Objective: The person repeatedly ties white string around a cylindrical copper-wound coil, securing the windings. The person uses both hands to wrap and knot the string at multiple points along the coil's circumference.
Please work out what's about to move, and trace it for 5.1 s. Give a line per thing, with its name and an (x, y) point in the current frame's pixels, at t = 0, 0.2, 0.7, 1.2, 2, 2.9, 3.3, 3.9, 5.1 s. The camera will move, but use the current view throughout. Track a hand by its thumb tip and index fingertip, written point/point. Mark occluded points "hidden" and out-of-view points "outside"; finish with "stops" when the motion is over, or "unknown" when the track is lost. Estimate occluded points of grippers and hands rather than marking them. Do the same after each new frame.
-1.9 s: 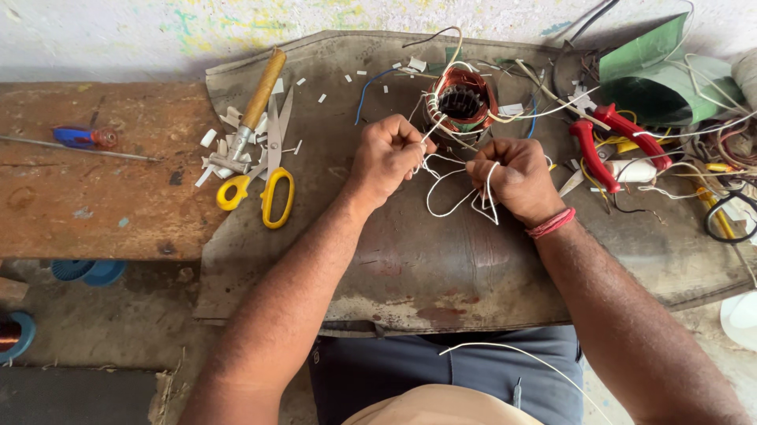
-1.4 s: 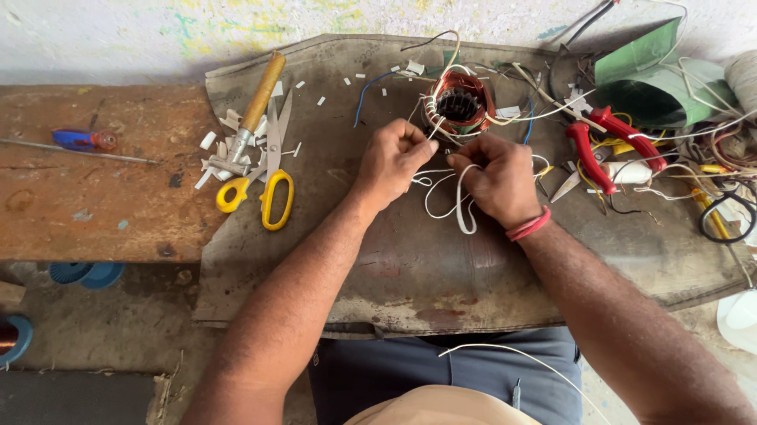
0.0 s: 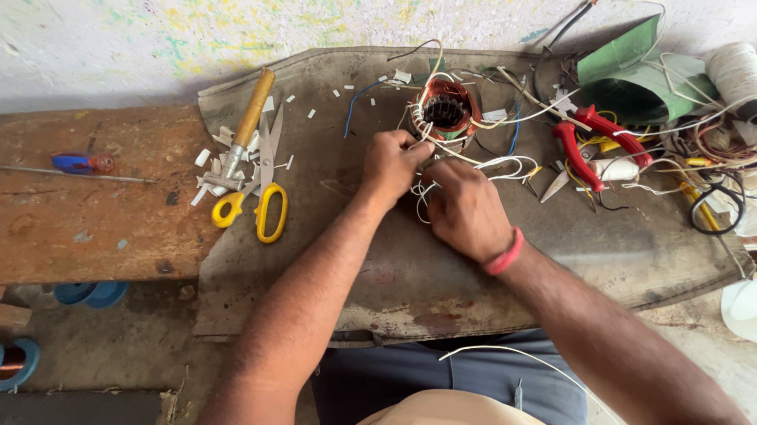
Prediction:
white string: (455, 177) (436, 186) (451, 186) (449, 187) (460, 165) (463, 163) (472, 169) (514, 116) (468, 120)
left hand: (430, 147)/(420, 153) (430, 143)/(416, 151) (418, 145)/(414, 147) (420, 146)/(413, 149) (430, 146)/(421, 149) (434, 146)/(431, 149) (434, 145)/(430, 147) (435, 146)/(429, 148) (416, 131)/(432, 116)
right hand: (438, 195)/(426, 179) (435, 197)/(441, 172) (479, 113)/(470, 101) (442, 118)/(435, 119) (558, 2)/outside (561, 6)/outside (457, 121)/(447, 111) (578, 22)/outside (484, 97)/(460, 116)

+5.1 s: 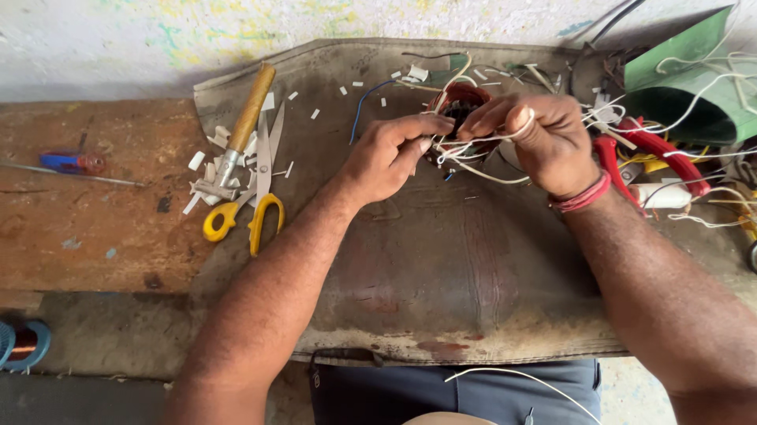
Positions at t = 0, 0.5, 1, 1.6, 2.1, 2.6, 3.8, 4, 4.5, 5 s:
white string: (491, 138) (479, 188) (455, 183) (474, 151) (473, 125) (461, 125) (464, 120) (464, 125) stops
left hand: (428, 142)/(447, 125) (445, 162)/(457, 120) (443, 170)/(449, 166) (423, 145)/(436, 121) (435, 149)/(445, 133) (438, 150)/(445, 134) (446, 171)/(443, 139) (445, 170)/(447, 141) (431, 145)/(440, 136) (424, 149)/(442, 140)
right hand: (512, 121)/(479, 138) (477, 202)/(456, 191) (507, 180)/(491, 151) (479, 133)/(476, 124) (468, 76)/(461, 102) (444, 84)/(450, 105) (456, 74)/(460, 100) stops

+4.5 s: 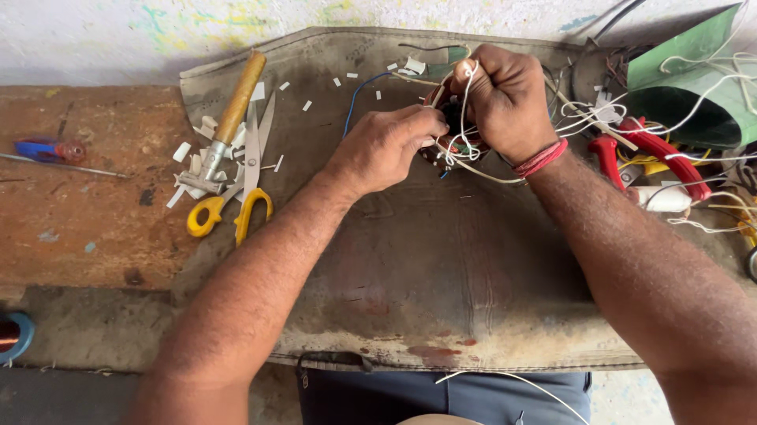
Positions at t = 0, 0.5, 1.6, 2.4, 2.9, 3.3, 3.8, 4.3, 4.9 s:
white string: (464, 116) (463, 121) (445, 155) (442, 168) (437, 171) (435, 182) (442, 198) (439, 194) (438, 191)
left hand: (429, 139)/(438, 129) (422, 143)/(440, 134) (442, 141)/(443, 130) (448, 148)/(442, 132) (445, 146)/(444, 125) stops
right hand: (459, 63)/(463, 90) (459, 66)/(462, 95) (397, 235)/(402, 226) (402, 231)/(414, 230) (403, 251)/(384, 250) (388, 268)/(384, 272) (498, 123)/(479, 109) (523, 62)/(521, 62) (497, 119)/(491, 117)

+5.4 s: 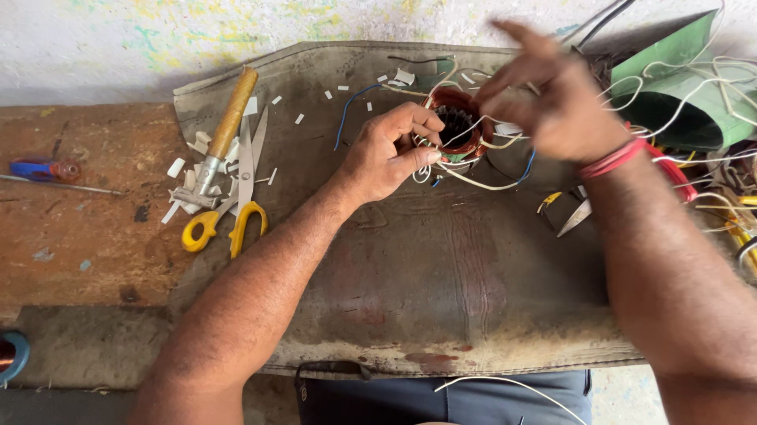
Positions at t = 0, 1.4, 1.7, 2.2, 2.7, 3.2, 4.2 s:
white string: (473, 128) (515, 238) (511, 215) (484, 141) (481, 146) stops
left hand: (436, 154)/(435, 130) (491, 243)/(505, 230) (497, 247)/(519, 241) (456, 192)/(424, 73) (448, 180)/(438, 65) (440, 194)/(442, 126) (443, 184)/(446, 139)
right hand: (523, 113)/(511, 97) (501, 143)/(504, 168) (470, 178)/(488, 196) (499, 92)/(486, 127) (483, 91)/(469, 125) (505, 69)/(487, 110) (477, 51)/(478, 96)

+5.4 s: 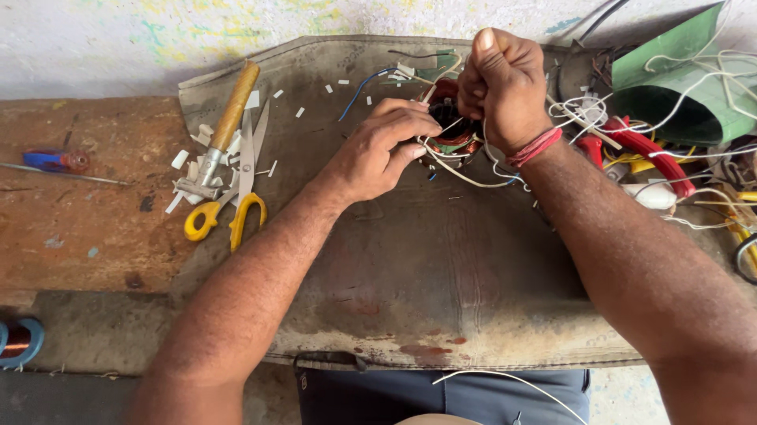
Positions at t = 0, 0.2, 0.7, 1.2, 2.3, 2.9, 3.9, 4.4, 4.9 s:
white string: (479, 137) (477, 136) (477, 137) (475, 136) (482, 139) (482, 139) (499, 188) (512, 181) (512, 183)
left hand: (423, 149)/(437, 130) (427, 150)/(435, 133) (434, 150)/(434, 137) (426, 170)/(431, 127) (439, 171)/(434, 136) (436, 163)/(432, 134) (428, 147)/(431, 131) (446, 146)/(440, 134) (450, 140)/(438, 138)
right hand: (486, 31)/(482, 78) (487, 31)/(483, 78) (488, 32)/(483, 78) (487, 30)/(484, 79) (480, 44)/(481, 89) (472, 63)/(481, 99) (395, 224)/(407, 211) (394, 219)/(406, 208) (393, 216)/(411, 208)

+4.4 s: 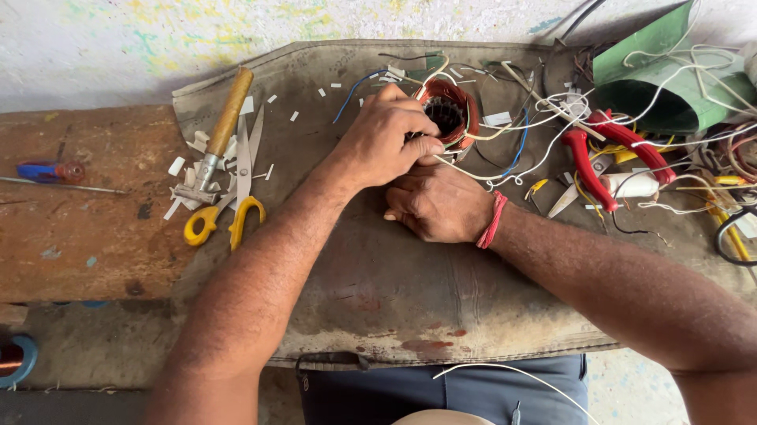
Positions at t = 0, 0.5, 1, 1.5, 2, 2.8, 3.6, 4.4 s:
white string: (503, 179) (502, 181) (506, 182) (506, 182) (502, 185) (505, 184) (466, 189) (471, 190)
left hand: (439, 148)/(432, 137) (442, 143)/(430, 141) (466, 147)/(427, 145) (470, 151)/(446, 129) (474, 129)/(448, 130) (475, 136)/(448, 123) (424, 157)/(433, 135) (426, 145)/(430, 137)
right hand: (391, 220)/(403, 209) (390, 218)/(407, 209) (387, 222)/(400, 211) (390, 219)/(402, 210) (387, 222)/(388, 209) (388, 220)/(405, 209) (380, 257)/(418, 248) (381, 245)/(416, 234)

